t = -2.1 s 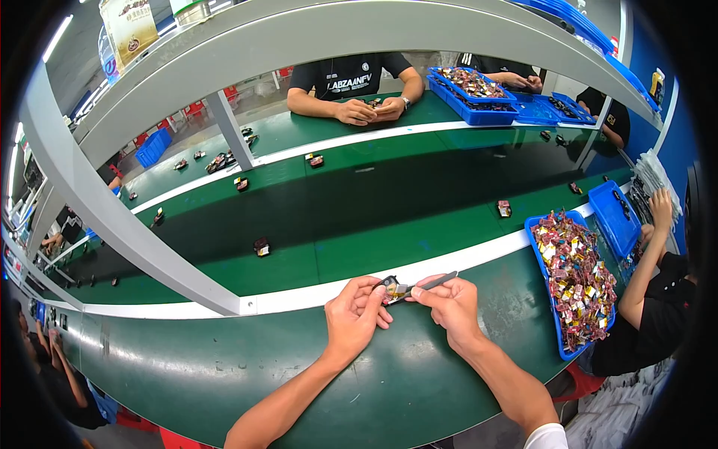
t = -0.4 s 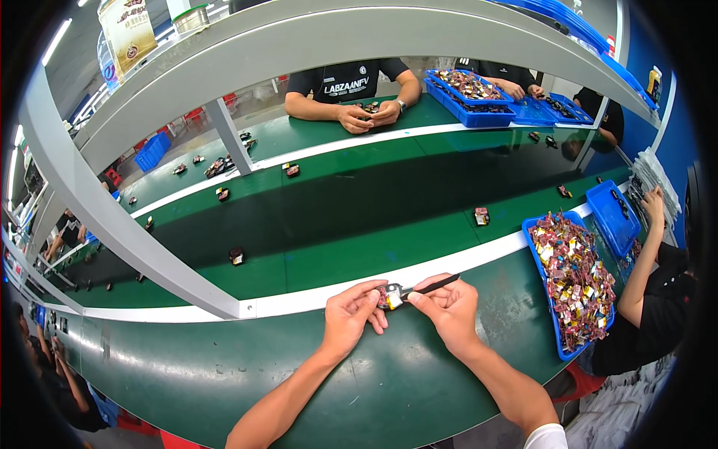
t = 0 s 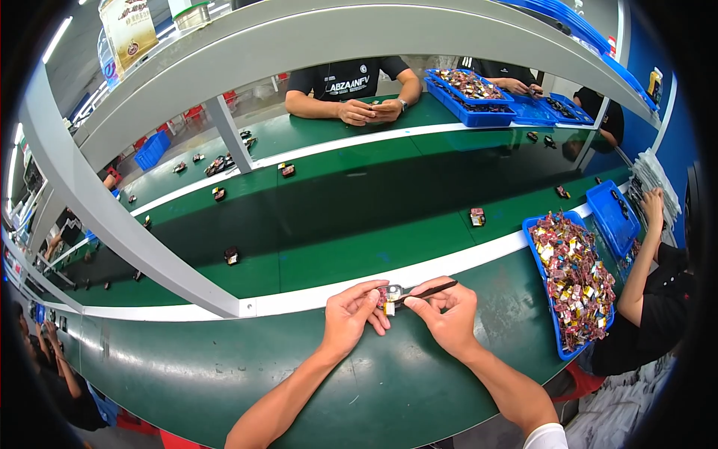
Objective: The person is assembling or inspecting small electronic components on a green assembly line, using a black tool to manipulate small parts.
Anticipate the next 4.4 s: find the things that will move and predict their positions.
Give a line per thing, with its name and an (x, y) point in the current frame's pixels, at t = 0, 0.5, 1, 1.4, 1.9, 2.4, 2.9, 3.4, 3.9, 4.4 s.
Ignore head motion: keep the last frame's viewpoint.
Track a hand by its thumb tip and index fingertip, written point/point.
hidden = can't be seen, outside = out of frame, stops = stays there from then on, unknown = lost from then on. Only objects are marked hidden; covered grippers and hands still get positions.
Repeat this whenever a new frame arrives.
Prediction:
black tweezers: (429, 292) (426, 294) (426, 295) (424, 298) (420, 302) (421, 311) (421, 309) (417, 312) (410, 316) (416, 309)
right hand: (411, 299)/(416, 292) (410, 299)/(415, 292) (411, 302)/(417, 294) (409, 303)/(415, 295) (406, 306)/(410, 300) (405, 311)/(408, 310) (404, 309)/(406, 307) (400, 312)/(400, 309) (398, 313)/(399, 312) (402, 309)/(403, 306)

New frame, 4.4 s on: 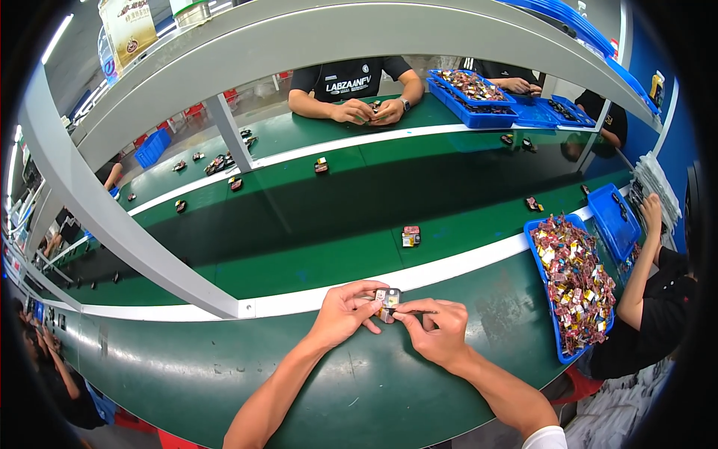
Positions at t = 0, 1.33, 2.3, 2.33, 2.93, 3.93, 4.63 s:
black tweezers: (415, 312) (420, 305) (429, 293) (428, 293) (433, 282) (425, 289) (423, 297)
small black electronic module: (387, 301) (383, 301) (377, 299) (377, 299) (303, 249) (243, 255) (243, 255)
small black electronic module: (411, 236) (411, 236) (411, 236) (411, 236) (411, 236) (352, 263) (385, 295)
left hand: (381, 301)/(389, 288) (381, 301)/(380, 294) (380, 301)/(379, 295) (379, 300)/(378, 295) (297, 245)/(298, 244) (336, 257)/(337, 256) (374, 290)/(375, 285)
right hand: (401, 312)/(403, 309) (404, 309)/(409, 304) (416, 298)/(421, 294) (415, 298)/(420, 294) (420, 287)/(426, 279) (412, 297)/(417, 288) (406, 302)/(412, 296)

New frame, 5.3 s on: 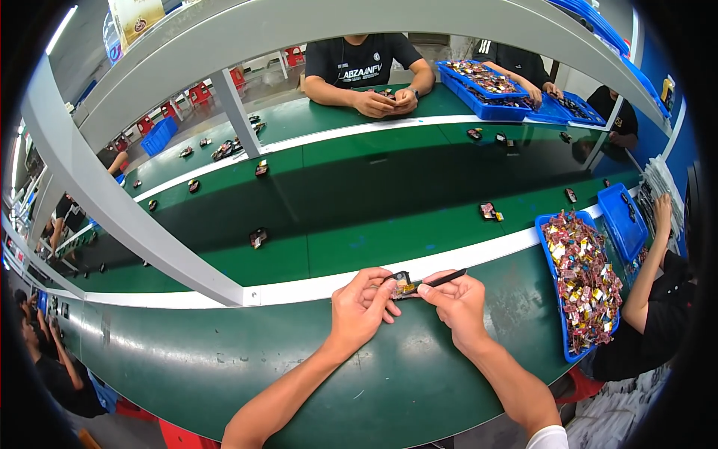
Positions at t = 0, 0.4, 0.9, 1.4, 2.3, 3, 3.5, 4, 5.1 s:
black tweezers: (439, 282) (439, 282) (443, 281) (437, 286) (436, 288) (430, 302) (426, 308) (423, 303) (421, 291)
small black electronic module: (401, 285) (401, 285) (400, 286) (402, 287) (400, 289) (396, 290) (396, 291) (395, 288) (290, 241)
small black electronic module: (488, 211) (488, 211) (488, 211) (488, 211) (488, 211) (488, 211) (488, 211) (488, 211) (415, 234)
left hand: (393, 284)/(392, 275) (391, 282)/(392, 275) (389, 281)/(392, 277) (389, 282)/(395, 275) (388, 284)/(392, 276) (385, 283)/(390, 278) (394, 292)/(395, 280) (390, 283)/(391, 275) (398, 222)/(388, 225)
right hand: (423, 288)/(426, 283) (423, 289)/(427, 282) (423, 289)/(430, 280) (421, 293)/(427, 284) (418, 294)/(425, 286) (411, 302)/(415, 299) (411, 305)/(413, 305) (413, 300)/(416, 299) (410, 295)/(417, 288)

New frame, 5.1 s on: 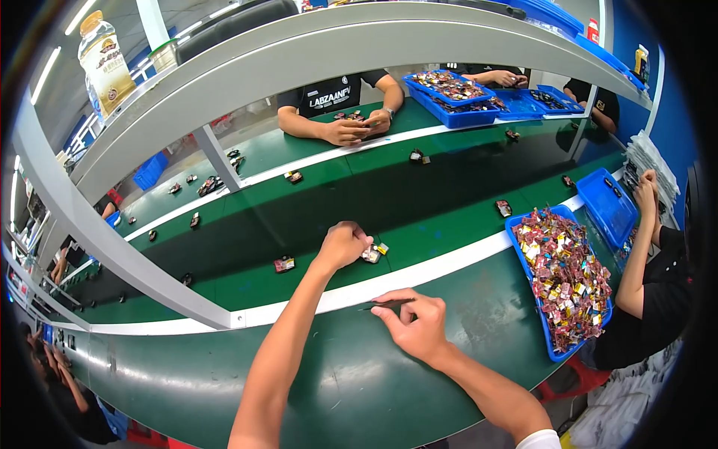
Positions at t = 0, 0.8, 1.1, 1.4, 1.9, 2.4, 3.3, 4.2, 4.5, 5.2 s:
black tweezers: (388, 304) (399, 296) (397, 298) (399, 296) (399, 298) (401, 297) (404, 296) (403, 305) stops
small black electronic module: (372, 253) (324, 310) (324, 312) (327, 313) (329, 313) (332, 311) (339, 306) (333, 308) stops
left hand: (370, 241)/(362, 245) (352, 297)/(353, 295) (355, 299)/(355, 297) (359, 302)/(358, 297) (358, 302)/(357, 297) (357, 302)/(361, 294) (362, 309)/(359, 290) (353, 303)/(361, 294) stops

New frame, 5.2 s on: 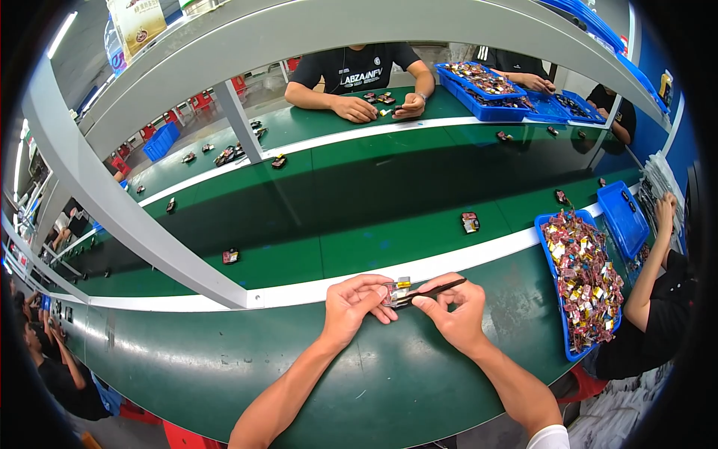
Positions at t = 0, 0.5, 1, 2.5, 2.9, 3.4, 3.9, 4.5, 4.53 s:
black tweezers: (434, 291) (429, 299) (428, 305) (413, 324) (421, 296) (421, 307) (416, 304) (439, 286) (438, 286)
small black electronic module: (398, 293) (396, 292) (399, 292) (393, 297) (354, 238) (304, 237) stops
small black electronic module: (470, 222) (470, 222) (470, 222) (470, 222) (470, 222) (434, 234) (429, 242) (390, 286) (389, 285)
left hand: (385, 290)/(392, 282) (384, 288)/(391, 279) (387, 289)/(394, 279) (392, 293)/(391, 283) (353, 243)/(351, 240) (405, 223)/(405, 219) (396, 240)/(391, 240) (385, 280)/(387, 276) (386, 280)/(388, 277)
right hand: (417, 298)/(423, 291) (413, 303)/(421, 304) (412, 305)/(415, 302) (407, 315)/(404, 316) (414, 297)/(419, 293) (405, 305)/(411, 303) (404, 306)/(409, 300) (421, 291)/(427, 284) (420, 292)/(427, 284)

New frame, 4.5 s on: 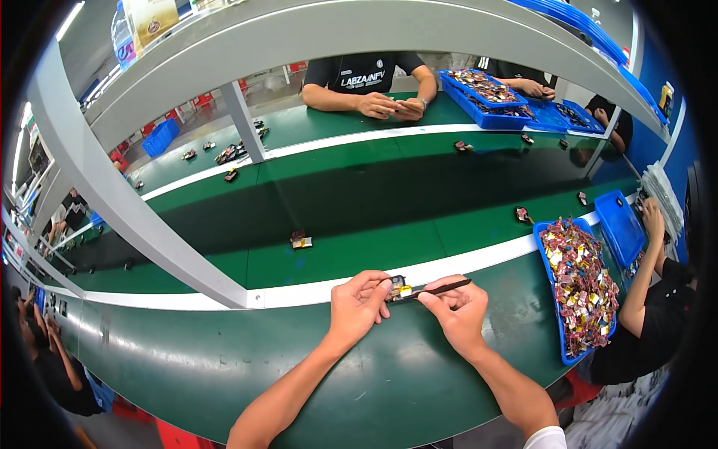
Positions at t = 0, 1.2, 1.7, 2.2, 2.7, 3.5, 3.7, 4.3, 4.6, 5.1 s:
black tweezers: (440, 290) (440, 289) (440, 289) (437, 297) (437, 299) (434, 300) (430, 303) (433, 309) (429, 310) (436, 292)
small black electronic module: (398, 287) (403, 292) (401, 295) (400, 295) (400, 293) (399, 294) (397, 297) (401, 294) (395, 292) (348, 256)
left hand: (388, 283)/(391, 280) (398, 290)/(401, 283) (396, 289)/(401, 288) (395, 288)/(399, 286) (393, 285)/(399, 284) (394, 286)/(400, 284) (393, 289)/(398, 286) (397, 289)/(400, 286) (394, 287)/(395, 281) (363, 244)/(354, 244)
right hand: (422, 295)/(429, 288) (425, 293)/(430, 287) (422, 297)/(427, 287) (420, 301)/(426, 297) (418, 301)/(423, 298) (418, 303)/(424, 301) (416, 304)/(421, 304) (416, 308)/(418, 307) (415, 305)/(418, 305) (430, 295)/(432, 290)

